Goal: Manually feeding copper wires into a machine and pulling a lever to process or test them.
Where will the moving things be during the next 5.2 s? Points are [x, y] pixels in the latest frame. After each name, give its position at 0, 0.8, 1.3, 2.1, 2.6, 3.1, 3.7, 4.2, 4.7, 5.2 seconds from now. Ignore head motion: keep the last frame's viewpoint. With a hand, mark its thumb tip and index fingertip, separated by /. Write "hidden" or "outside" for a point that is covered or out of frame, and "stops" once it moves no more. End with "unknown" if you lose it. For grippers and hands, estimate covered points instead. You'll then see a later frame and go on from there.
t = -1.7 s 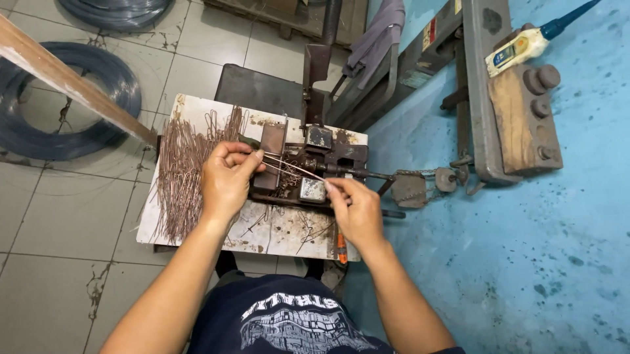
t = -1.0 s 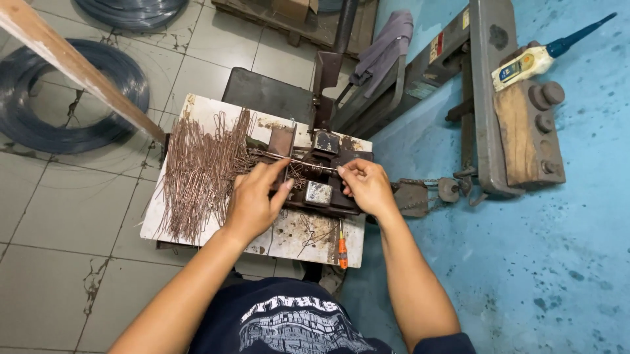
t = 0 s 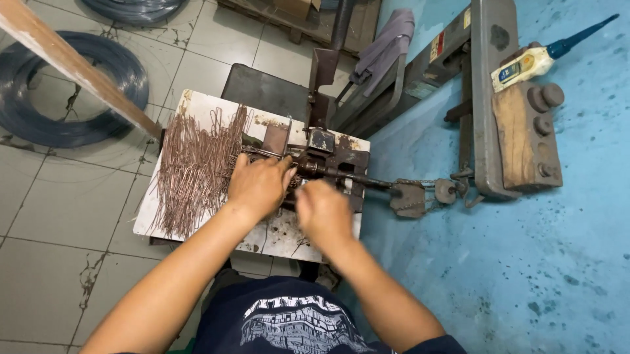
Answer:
hinged clamp lever with black grip: [331, 54] [331, 54] [331, 54] [346, 53] [322, 181] stops
metal crank handle: [386, 186] [381, 185] [377, 179] [397, 209] [373, 164] [369, 216] [374, 183] [395, 156] [371, 219] [373, 173]
left hand: [292, 173]/[290, 160] [281, 171]/[290, 161] [278, 174]/[300, 143] [390, 37]/outside [335, 249]/[329, 243] [330, 263]/[324, 249] [325, 259]/[319, 248] [325, 262]/[320, 250] stops
right hand: [297, 194]/[298, 193] [364, 194]/[364, 182] [365, 192]/[370, 164] [416, 244]/[409, 228] [375, 150]/[375, 143] [374, 261]/[371, 251] [379, 207]/[376, 203] [429, 141]/[429, 127] [382, 268]/[384, 260] [375, 167]/[371, 171]

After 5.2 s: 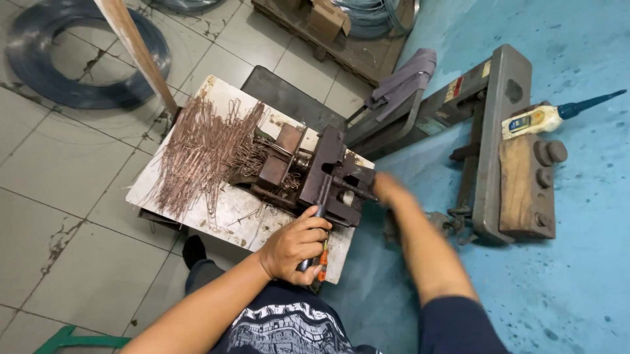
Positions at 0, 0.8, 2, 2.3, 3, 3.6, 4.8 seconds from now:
hinged clamp lever with black grip: [326, 184] [326, 184] [378, 87] [360, 81] [362, 70] stops
metal crank handle: [375, 191] [382, 174] [398, 237] [385, 233] [385, 206] stops
bent copper wire: hidden hidden hidden hidden hidden [196, 159] [301, 170]
left hand: [318, 266]/[316, 255] [321, 266]/[316, 253] [411, 91]/[397, 65] [376, 82]/[371, 47] [192, 152]/[185, 147] [203, 161]/[196, 160] [289, 152]/[289, 147]
right hand: [377, 187]/[372, 190] [388, 160]/[388, 152] [385, 280]/[395, 282] [361, 270]/[371, 273] [351, 245]/[367, 226] [346, 257]/[358, 242] [336, 208]/[334, 204]

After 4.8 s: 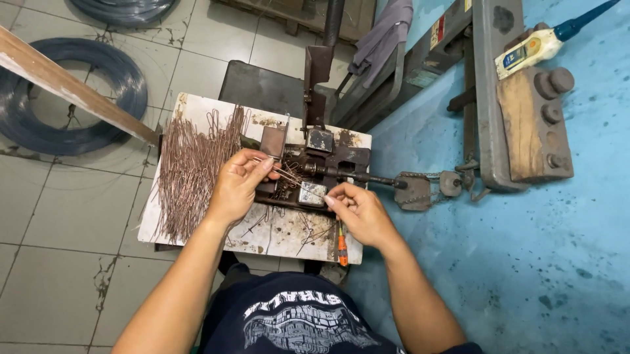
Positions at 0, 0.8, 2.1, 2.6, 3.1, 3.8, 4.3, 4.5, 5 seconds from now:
hinged clamp lever with black grip: [324, 51] [324, 51] [324, 51] [324, 51] [327, 66] [320, 182] stops
metal crank handle: [390, 182] [390, 182] [380, 173] [373, 210] [396, 210] [377, 176] [396, 209] [399, 151] [379, 216]
bent copper wire: [287, 176] [297, 168] [284, 161] hidden hidden hidden hidden hidden hidden
left hand: [269, 162]/[269, 156] [290, 188]/[288, 165] [280, 190]/[290, 149] [303, 163]/[297, 124] [388, 7]/outside [339, 264]/[326, 252] [336, 273]/[324, 259] [331, 271]/[326, 259] [330, 272]/[323, 261]
right hand: [333, 205]/[330, 201] [327, 179]/[325, 177] [369, 193]/[376, 155] [362, 255]/[366, 239] [416, 249]/[408, 236] [372, 186]/[368, 171] [420, 248]/[412, 236] [425, 132]/[425, 115] [381, 268]/[384, 258]

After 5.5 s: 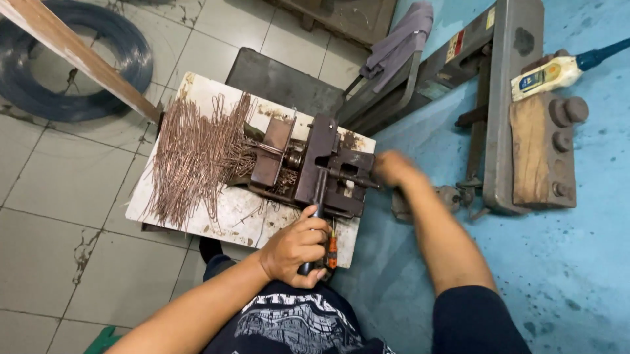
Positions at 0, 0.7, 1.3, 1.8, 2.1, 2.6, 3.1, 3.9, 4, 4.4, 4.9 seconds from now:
hinged clamp lever with black grip: [322, 180] [321, 182] [320, 182] [323, 182] [324, 181] [345, 165] [347, 60] [344, 49] stops
metal crank handle: [378, 176] [385, 161] [408, 194] [378, 177] [370, 213] [399, 233] [386, 222] [380, 210] [379, 211] [379, 211] [401, 199]
bent copper wire: hidden hidden hidden hidden hidden hidden hidden hidden hidden [202, 162] [281, 167]
left hand: [321, 271]/[313, 260] [319, 275]/[314, 263] [319, 276]/[314, 264] [321, 274]/[315, 260] [325, 277]/[320, 264] [404, 160]/[373, 149] [359, 50]/[355, 11] [203, 176]/[193, 169] [200, 179]/[190, 168] [207, 165]/[200, 164] [266, 151]/[262, 131]
right hand: [377, 172]/[376, 173] [392, 142]/[392, 129] [438, 215]/[436, 208] [378, 177]/[378, 180] [345, 247]/[353, 241] [388, 274]/[405, 278] [362, 246]/[377, 243] [353, 233]/[372, 226] [353, 233]/[372, 226] [355, 233]/[372, 225] [326, 228]/[327, 204]

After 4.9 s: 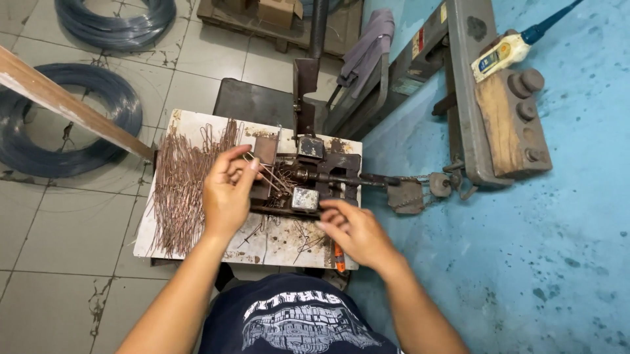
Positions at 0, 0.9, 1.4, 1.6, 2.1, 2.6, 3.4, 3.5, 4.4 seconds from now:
hinged clamp lever with black grip: [311, 62] [311, 62] [311, 62] [311, 62] [311, 62] [311, 62] [322, 75] [324, 144] [312, 186]
metal crank handle: [384, 181] [384, 181] [384, 181] [384, 181] [372, 185] [366, 186] [390, 209] [394, 192] [366, 213]
bent copper wire: [270, 175] [285, 170] [281, 171] [282, 168] [280, 166] [278, 167] hidden hidden hidden
left hand: [254, 163]/[247, 146] [281, 191]/[278, 169] [281, 185]/[278, 174] [281, 191]/[281, 171] [277, 191]/[277, 168] [271, 190]/[286, 154] [357, 48]/[348, 32] [368, 120]/[350, 124] [328, 273]/[317, 261]
right hand: [323, 226]/[320, 204] [317, 178]/[317, 182] [273, 226]/[277, 218] [302, 219]/[301, 208] [360, 197]/[362, 194] [360, 200]/[358, 180] [405, 251]/[398, 238] [418, 220]/[415, 202] [370, 258]/[370, 252]

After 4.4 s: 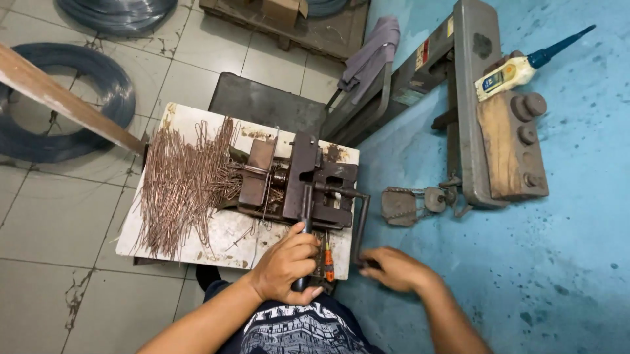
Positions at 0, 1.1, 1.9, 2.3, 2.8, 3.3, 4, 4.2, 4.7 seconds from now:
hinged clamp lever with black grip: [307, 196] [308, 197] [309, 196] [308, 194] [309, 197] [308, 196] [338, 95] [328, 85] [321, 71]
metal crank handle: [360, 228] [390, 186] [388, 171] [362, 205] [387, 171] [362, 203] [384, 238] [382, 238] [382, 232]
left hand: [317, 290]/[307, 275] [316, 288]/[306, 276] [317, 288]/[308, 275] [316, 286]/[309, 274] [316, 288]/[309, 275] [316, 286]/[310, 273] [371, 76]/[352, 71] [344, 82]/[330, 46] [305, 155]/[299, 139]
right hand: [360, 273]/[361, 266] [427, 188]/[427, 183] [412, 162]/[417, 154] [354, 232]/[355, 228] [415, 153]/[413, 138] [346, 233]/[348, 226] [376, 284]/[387, 283] [368, 280]/[382, 281] [370, 260]/[387, 281]

